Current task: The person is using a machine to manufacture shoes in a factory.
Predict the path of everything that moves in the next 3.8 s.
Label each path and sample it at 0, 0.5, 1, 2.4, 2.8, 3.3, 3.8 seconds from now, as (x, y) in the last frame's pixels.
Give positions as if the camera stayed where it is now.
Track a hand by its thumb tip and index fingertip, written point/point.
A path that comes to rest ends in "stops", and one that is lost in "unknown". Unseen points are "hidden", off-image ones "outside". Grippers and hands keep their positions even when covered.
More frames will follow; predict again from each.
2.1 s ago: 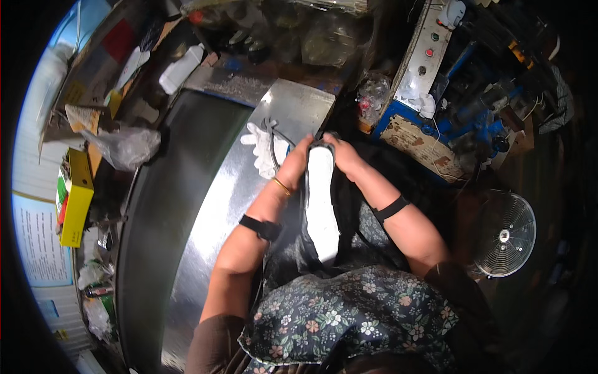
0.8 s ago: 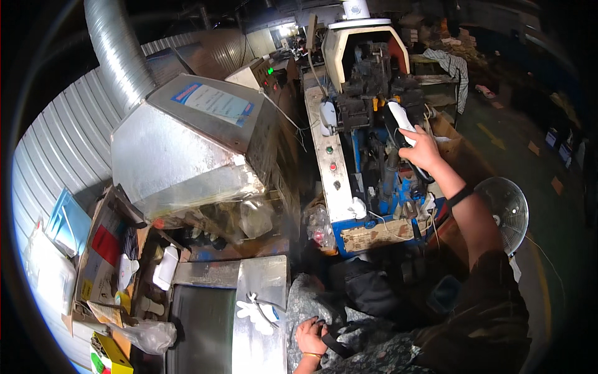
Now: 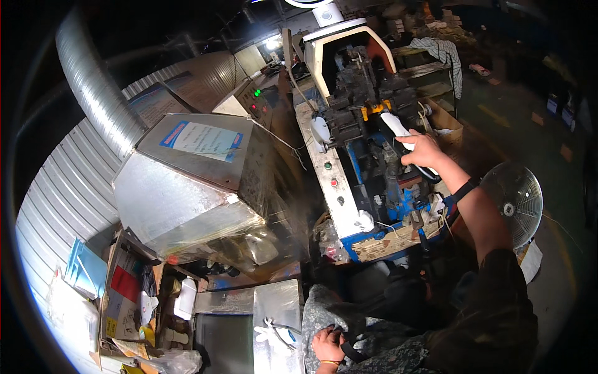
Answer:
black shoe with white insole: (407, 144) (396, 148) (394, 146) (383, 125) (382, 119) (386, 112) (386, 108)
left hand: (343, 337)/(339, 333) (345, 336)/(341, 330) (341, 341)/(338, 336) (341, 341)/(336, 336) (342, 341)/(340, 338) outside/(161, 345) (184, 354)/(202, 286)
right hand: (406, 162)/(399, 138) (390, 166)/(386, 143) (387, 166)/(384, 141) (375, 141)/(374, 119) (373, 134)/(374, 113) (381, 125)/(378, 108) (379, 121)/(377, 107)

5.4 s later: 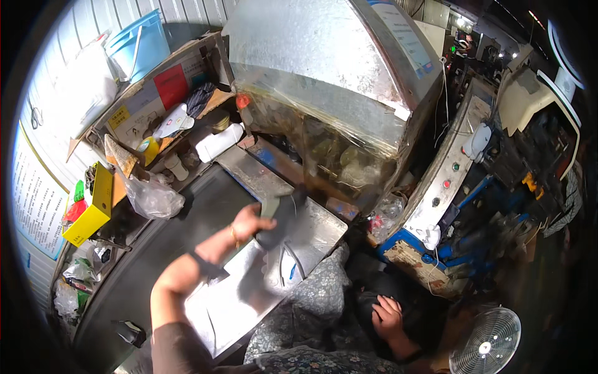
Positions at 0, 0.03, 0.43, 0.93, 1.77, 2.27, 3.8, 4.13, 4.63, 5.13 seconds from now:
black shoe with white insole: (278, 219) (279, 207) (279, 171) stops
black shoe with white insole: (129, 332) (129, 332) (129, 332) (129, 332) (129, 332) (140, 314) (343, 357) (343, 359) (324, 339) (313, 331)
left hand: (277, 229)/(275, 215) (277, 215)/(275, 198) (283, 179)/(280, 173) (251, 255)/(258, 241) (150, 308)/(143, 299) (143, 320)/(130, 316) (360, 348)/(365, 327) (360, 341)/(363, 335) (342, 312)/(342, 286) (320, 293)/(319, 278)
right hand: (373, 312)/(373, 303) (374, 312)/(374, 304) (368, 306)/(369, 299) (256, 338)/(244, 305) (354, 323)/(355, 312) (346, 334)/(347, 324) (361, 361)/(370, 343) (353, 373)/(363, 350) (336, 328)/(336, 319) (328, 306)/(319, 308)

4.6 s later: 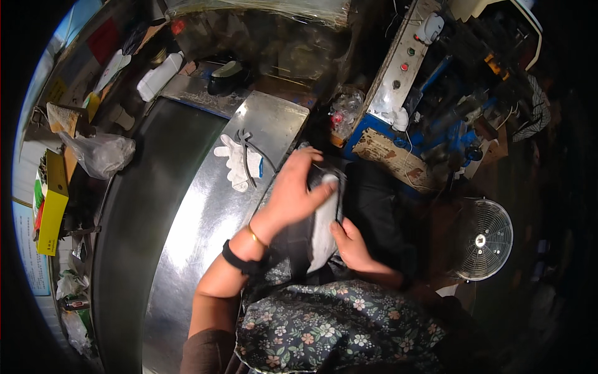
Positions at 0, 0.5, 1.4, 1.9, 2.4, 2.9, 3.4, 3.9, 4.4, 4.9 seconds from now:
black shoe with white insole: (320, 220) (303, 216) (294, 216) (287, 214) (292, 222) (285, 215) (270, 219) (402, 146) (506, 105) (502, 116)
left hand: (330, 186)/(321, 155) (297, 180)/(292, 165) (264, 182)/(272, 186) (273, 213)/(267, 200) (291, 164)/(297, 167) (286, 171)/(292, 164) (273, 191)/(250, 172) (294, 240)/(298, 221) (295, 241)/(297, 237) (290, 238)/(292, 235)
right hand: (327, 216)/(324, 208) (310, 194)/(302, 204) (302, 197)/(307, 188) (302, 209)/(310, 189) (292, 154)/(280, 160) (293, 164)/(280, 163) (281, 241)/(290, 198) (404, 182)/(404, 144) (499, 102)/(506, 93) (486, 110)/(502, 99)

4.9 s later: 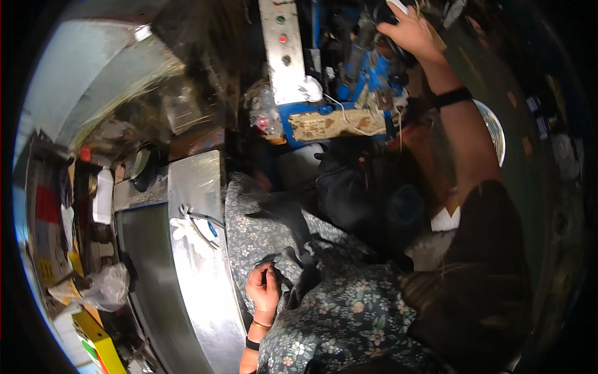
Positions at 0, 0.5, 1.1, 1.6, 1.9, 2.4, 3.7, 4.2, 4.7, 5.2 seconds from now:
black shoe with white insole: hidden hidden hidden outside outside (192, 362) (248, 273) (250, 279) (251, 271) (241, 273)
left hand: (269, 271)/(270, 267) (270, 270)/(270, 266) (261, 275)/(262, 269) (221, 369)/outside outside (183, 344)/(185, 342) (233, 234)/(221, 220) (238, 243)/(226, 228) (244, 234)/(229, 220) (218, 241)/(226, 247)
right hand: (381, 27)/(393, 2) (382, 1)/outside outside (331, 105)/(323, 95) (338, 159)/(332, 152) (317, 163)/(312, 157) (270, 247)/(266, 234) (261, 235)/(271, 242) (274, 239)/(274, 234) (254, 252)/(258, 230)

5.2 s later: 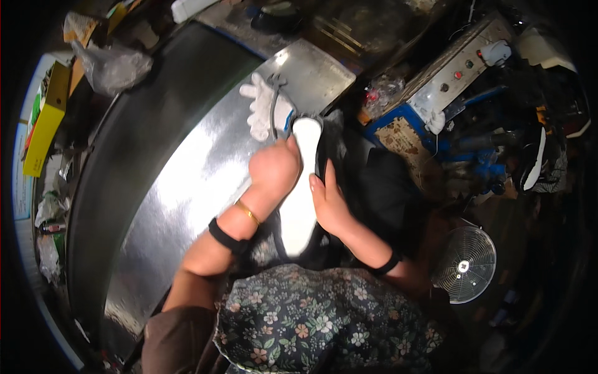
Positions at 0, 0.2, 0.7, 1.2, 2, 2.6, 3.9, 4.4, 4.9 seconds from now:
black shoe with white insole: (533, 159) (533, 159) (533, 159) (534, 157) (332, 186) (347, 129) (323, 30) stops
black shoe with white insole: (303, 187) (296, 186) (293, 170) (225, 146) (217, 152) (215, 138) (543, 151) (535, 154) (540, 140)
left hand: (293, 137)/(285, 148) (294, 147)/(285, 138) (287, 197)/(273, 162) (239, 202)/(225, 168) (332, 181)/(321, 161) (208, 168)/(193, 150) (299, 215)/(303, 202) (304, 202)/(303, 200) unknown
right hand: (312, 179)/(325, 165) (308, 178)/(323, 159) (318, 157)/(315, 142) (520, 156)/(542, 154) (388, 213)/(374, 164) (397, 152)/(382, 144) (527, 164)/(544, 154) (512, 161)/(531, 151) (523, 145)/(537, 137)

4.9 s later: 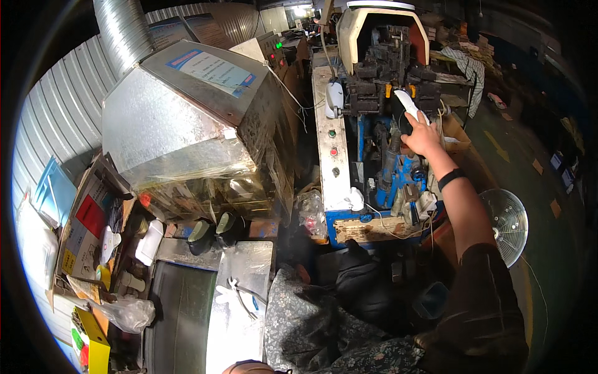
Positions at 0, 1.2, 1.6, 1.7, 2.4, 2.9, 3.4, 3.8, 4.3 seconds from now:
black shoe with white insole: (410, 114) (410, 105) (409, 98) (409, 98) (406, 97) (418, 120) (351, 213) (295, 328) (309, 289)
left hand: outside outside outside outside (231, 275)/(268, 252) (296, 370)/(292, 353) (311, 301)/(296, 276) (289, 324)/(282, 306) (256, 318)/(238, 308)
right hand: (406, 138)/(408, 113) (403, 125)/(404, 102) (408, 116)/(406, 94) (408, 115)/(408, 91) (408, 114)/(408, 91) (416, 143)/(418, 111) (367, 267)/(385, 223) (336, 289)/(316, 280) (349, 268)/(337, 269)

